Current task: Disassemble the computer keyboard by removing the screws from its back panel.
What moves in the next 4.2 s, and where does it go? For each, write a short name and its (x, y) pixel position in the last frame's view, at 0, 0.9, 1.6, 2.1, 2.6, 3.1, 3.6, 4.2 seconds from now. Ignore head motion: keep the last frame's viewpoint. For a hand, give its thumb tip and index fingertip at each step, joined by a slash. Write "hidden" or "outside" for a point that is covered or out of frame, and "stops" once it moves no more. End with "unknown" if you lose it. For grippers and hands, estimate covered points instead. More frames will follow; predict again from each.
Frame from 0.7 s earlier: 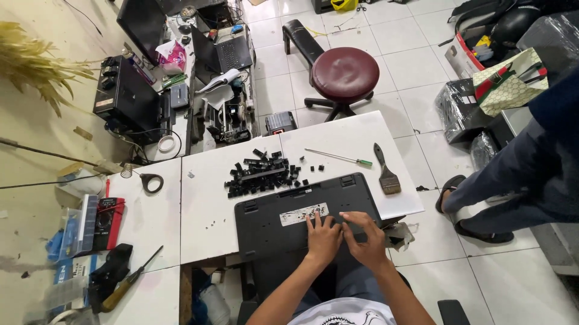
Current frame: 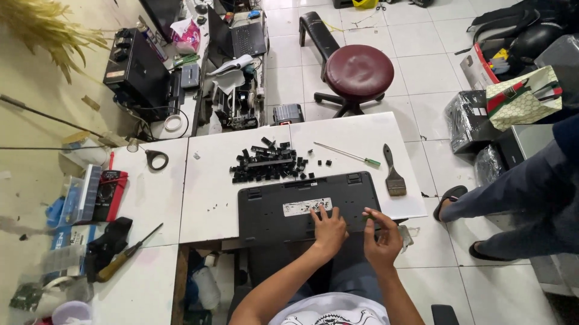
small green-handled screwdriver: (367, 215) (358, 213) (284, 216) (277, 219) (271, 227) (258, 242) (271, 224) (260, 220)
left hand: (343, 230)/(339, 221) (215, 208)/(213, 210) (281, 243)/(278, 224) stops
right hand: (368, 220)/(373, 212) (360, 213)/(367, 205) (288, 218)/(286, 209) (282, 222)/(278, 214) (273, 234)/(269, 228) (258, 246)/(255, 245) (271, 226)/(271, 223) (264, 222)/(257, 216)

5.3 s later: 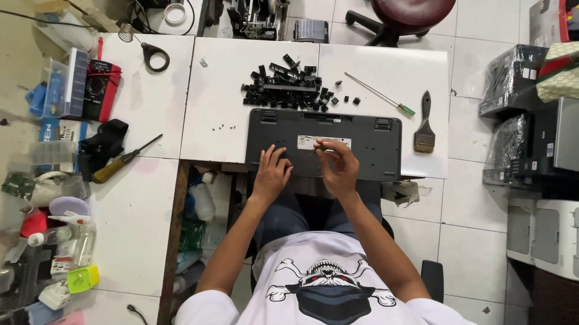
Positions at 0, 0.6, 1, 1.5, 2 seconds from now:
small green-handled screwdriver: (318, 147) (338, 145) (340, 145) (339, 143) (289, 134)
left hand: (291, 168)/(288, 165) (295, 167)/(290, 165) (296, 166)/(286, 167) (231, 127)/(227, 134) (226, 127)/(226, 130)
right hand: (318, 151)/(322, 142) (341, 143)/(350, 135) (344, 143)/(353, 135) (338, 144)/(347, 132) (289, 135)/(291, 124)

